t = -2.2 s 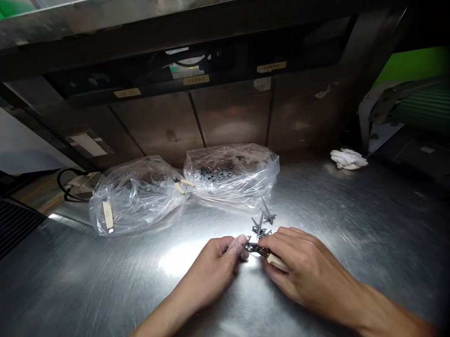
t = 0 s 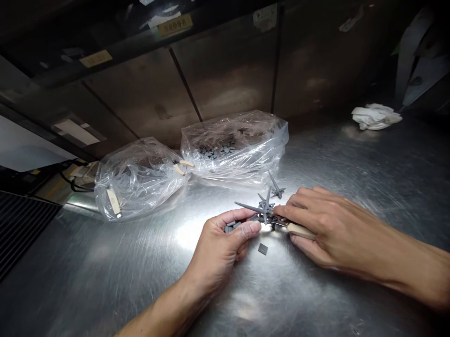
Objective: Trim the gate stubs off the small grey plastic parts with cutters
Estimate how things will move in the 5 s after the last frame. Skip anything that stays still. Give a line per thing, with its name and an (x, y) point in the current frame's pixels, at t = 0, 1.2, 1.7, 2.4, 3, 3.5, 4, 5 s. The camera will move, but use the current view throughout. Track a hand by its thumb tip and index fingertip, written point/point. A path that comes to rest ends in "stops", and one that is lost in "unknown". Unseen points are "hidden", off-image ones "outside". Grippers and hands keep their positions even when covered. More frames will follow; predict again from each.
cutters with cream handles: (288, 227) (288, 221) (304, 185) (323, 170) (323, 170) (323, 170) (312, 172) (278, 217)
grey plastic sprue: (253, 211) (262, 213) (262, 219) hidden hidden hidden hidden hidden
bunch of grey plastic sprues: (270, 198) (270, 198) (270, 198) (249, 204) outside hidden hidden hidden
small grey square plastic part: hidden hidden hidden hidden hidden hidden (248, 234) (236, 226)
handful of small grey plastic parts: (232, 227) (233, 227) (232, 227) hidden hidden hidden (234, 253) (220, 253)
left hand: (270, 222)/(259, 217) (265, 218)/(257, 212) (244, 207)/(249, 202) unknown
right hand: (295, 227)/(277, 221) (290, 225)/(281, 232) (307, 187)/(292, 180) (253, 208)/(257, 203) outside outside (300, 177)/(312, 170) (273, 224)/(268, 220)

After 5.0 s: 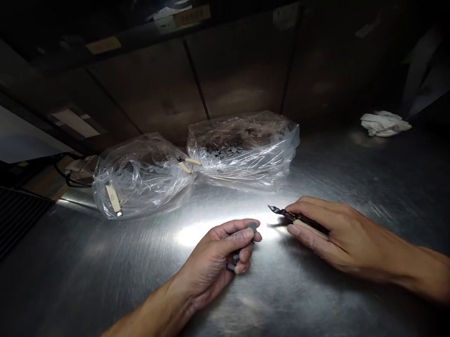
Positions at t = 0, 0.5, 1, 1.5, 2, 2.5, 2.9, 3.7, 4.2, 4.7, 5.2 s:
cutters with cream handles: (295, 220) (282, 233) (280, 237) (281, 238) (281, 238) (282, 239) (281, 239) (282, 240) (283, 238) (285, 231) (287, 224)
handful of small grey plastic parts: (235, 256) (228, 244) (231, 242) (231, 243) (231, 242) (232, 243) (232, 244) (233, 243) (232, 243) (230, 247) (226, 222)
left hand: (262, 234)/(261, 226) (259, 229)/(255, 242) (256, 231)/(254, 242) (256, 231)/(254, 246) (257, 231)/(255, 245) (258, 232)/(256, 242) (257, 232)/(257, 242) (260, 232)/(259, 243) (258, 232)/(256, 244) (249, 217)/(251, 225) (246, 232)/(254, 226)
right hand: (290, 228)/(282, 223) (281, 240)/(272, 226) (281, 240)/(275, 226) (281, 243)/(273, 227) (281, 243)/(273, 228) (281, 244)/(274, 227) (282, 245)/(273, 228) (283, 245)/(275, 228) (286, 245)/(277, 229) (283, 238)/(275, 220) (286, 232)/(279, 214)

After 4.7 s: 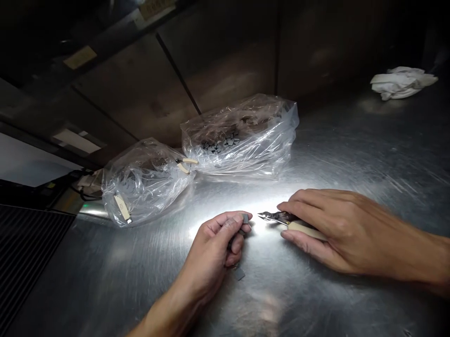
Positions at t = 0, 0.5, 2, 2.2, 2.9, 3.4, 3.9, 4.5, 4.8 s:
cutters with cream handles: (288, 221) (290, 214) (282, 229) (282, 230) (286, 228) (292, 231) (293, 235) stops
small grey square plastic part: (245, 219) hidden (251, 189) stops
small grey square plastic part: hidden hidden (251, 225) (251, 225) (251, 223) (260, 228) (260, 232) (260, 232) (258, 227)
handful of small grey plastic parts: (231, 244) (227, 219) stops
left hand: (248, 211)/(252, 218) (249, 226)/(256, 219) (260, 227)/(255, 216) (260, 229)/(257, 217) (260, 226)/(256, 213) (266, 230)/(267, 221) (264, 231)/(269, 227) (263, 232)/(265, 224) (263, 230)/(262, 220)
right hand: (287, 228)/(277, 210) (289, 221)/(282, 203) (284, 232)/(277, 216) (285, 235)/(278, 220) (288, 232)/(278, 213) (293, 236)/(282, 218) (295, 238)/(283, 223) (294, 239)/(281, 221) (291, 243)/(283, 229)

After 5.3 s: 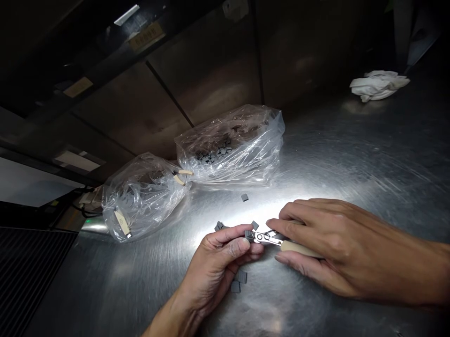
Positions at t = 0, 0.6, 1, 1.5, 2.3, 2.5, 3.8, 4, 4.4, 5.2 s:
cutters with cream handles: (281, 242) (281, 244) (288, 217) (288, 215) (283, 221) (283, 226) (284, 231) (285, 231) (286, 227) (284, 233)
small grey square plastic part: (245, 197) (245, 197) (245, 197) (240, 196) (249, 221) (250, 225) (252, 229) (252, 230) stops
small grey square plastic part: (249, 236) (250, 237) (227, 218) hidden hidden hidden hidden hidden hidden hidden
left hand: (254, 241)/(252, 229) (256, 239)/(254, 229) (232, 210)/(227, 205) (247, 199)/(246, 199) (254, 224)/(250, 213) (257, 227)/(253, 217) (257, 229)/(254, 219) (258, 229)/(255, 219) (264, 231)/(258, 221) (262, 232)/(258, 221)
right hand: (280, 251)/(277, 239) (282, 251)/(286, 247) (290, 219)/(289, 217) (291, 217)/(292, 218) (287, 227)/(276, 208) (286, 230)/(275, 211) (288, 234)/(282, 225) (289, 236)/(283, 227) (288, 232)/(276, 216) (289, 237)/(283, 228)

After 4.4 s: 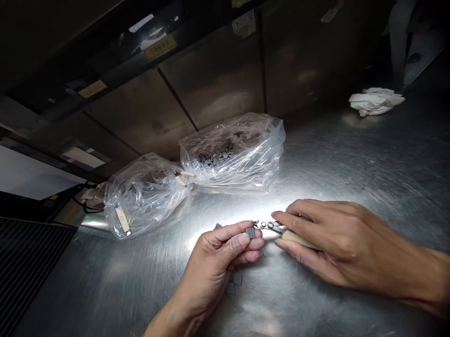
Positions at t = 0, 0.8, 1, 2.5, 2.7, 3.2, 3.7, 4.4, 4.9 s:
cutters with cream handles: (283, 231) (280, 237) (281, 238) (281, 232) (281, 233) (281, 233) (284, 216) (285, 218) (276, 235)
left hand: (261, 233)/(256, 224) (260, 235)/(256, 225) (258, 235)/(256, 225) (257, 234)/(251, 224) (257, 232)/(252, 225) (259, 234)/(254, 227) (250, 231)/(247, 223) (247, 229)/(240, 233) (245, 223)/(247, 226)
right hand: (284, 236)/(274, 221) (284, 241)/(280, 233) (284, 243)/(281, 236) (284, 239)/(279, 227) (284, 237)/(279, 227) (286, 239)/(278, 230) (286, 221)/(280, 207) (288, 222)/(281, 209) (282, 238)/(273, 222)

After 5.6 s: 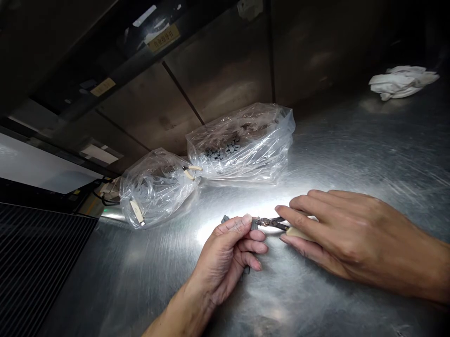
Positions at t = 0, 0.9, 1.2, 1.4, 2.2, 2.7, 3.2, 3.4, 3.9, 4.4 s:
cutters with cream handles: (285, 226) (286, 225) (286, 227) (286, 227) (286, 228) (286, 229) (286, 231) (288, 226) (293, 204) (290, 206)
left hand: (254, 218)/(254, 225) (252, 217)/(255, 227) (253, 221)/(255, 226) (255, 221)/(255, 227) (253, 221)/(253, 229) (253, 220)/(254, 230) (257, 221)/(253, 231) (256, 223)/(254, 229) (241, 163)/(231, 150) (260, 218)/(262, 218)
right hand: (289, 230)/(282, 219) (290, 232)/(285, 221) (289, 234)/(283, 220) (290, 233)/(283, 221) (288, 235)/(281, 221) (289, 234)/(282, 221) (291, 237)/(289, 231) (293, 230)/(287, 220) (296, 206)/(296, 201) (292, 211)/(292, 204)

